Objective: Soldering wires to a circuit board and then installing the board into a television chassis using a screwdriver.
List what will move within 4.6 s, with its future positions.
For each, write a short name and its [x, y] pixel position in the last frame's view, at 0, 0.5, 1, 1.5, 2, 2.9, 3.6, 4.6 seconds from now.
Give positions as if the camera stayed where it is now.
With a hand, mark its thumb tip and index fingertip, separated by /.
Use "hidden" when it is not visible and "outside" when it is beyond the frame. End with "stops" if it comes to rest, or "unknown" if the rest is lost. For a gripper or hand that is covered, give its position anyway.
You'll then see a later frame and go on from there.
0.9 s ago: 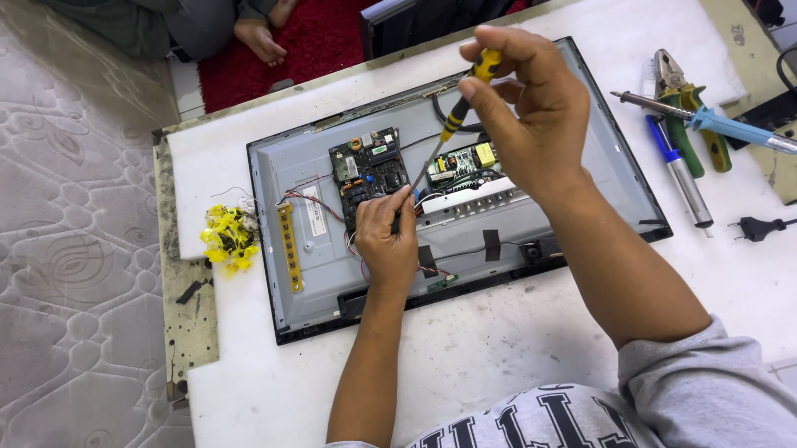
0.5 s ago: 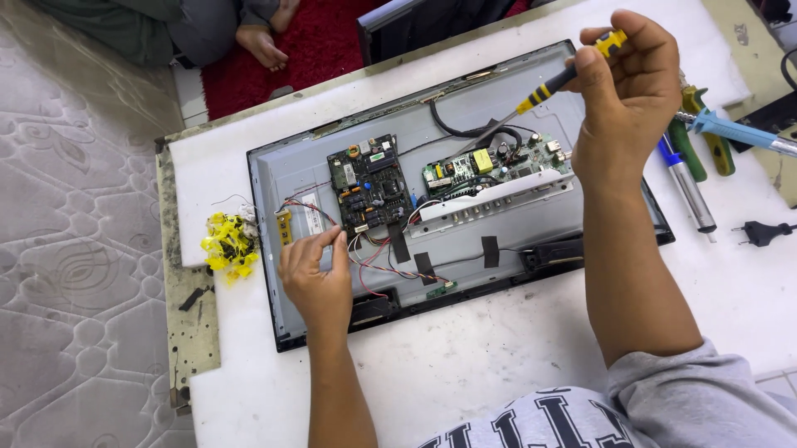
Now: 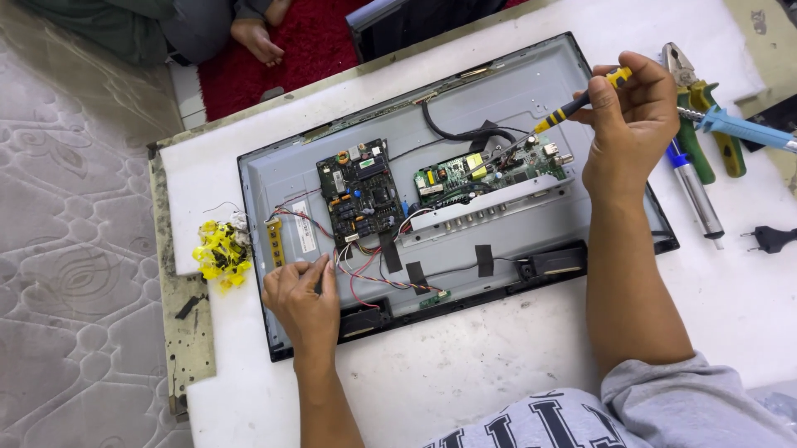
yellow and black screwdriver: [552, 119] [556, 127] [557, 135] [459, 199] [441, 204] [436, 212] [424, 215] [385, 216]
left hand: [329, 264]/[325, 254] [410, 218]/[404, 205] [416, 249]/[406, 215] [418, 253]/[404, 225] [421, 255]/[403, 224] [414, 253]/[418, 229] [414, 252]/[417, 229] [414, 249]/[410, 229]
right hand: [598, 76]/[622, 61] [600, 85]/[621, 75] [600, 94]/[620, 78] [468, 186]/[486, 153] [450, 188]/[465, 156] [446, 199]/[458, 166] [431, 206]/[438, 175] [370, 193]/[369, 178]

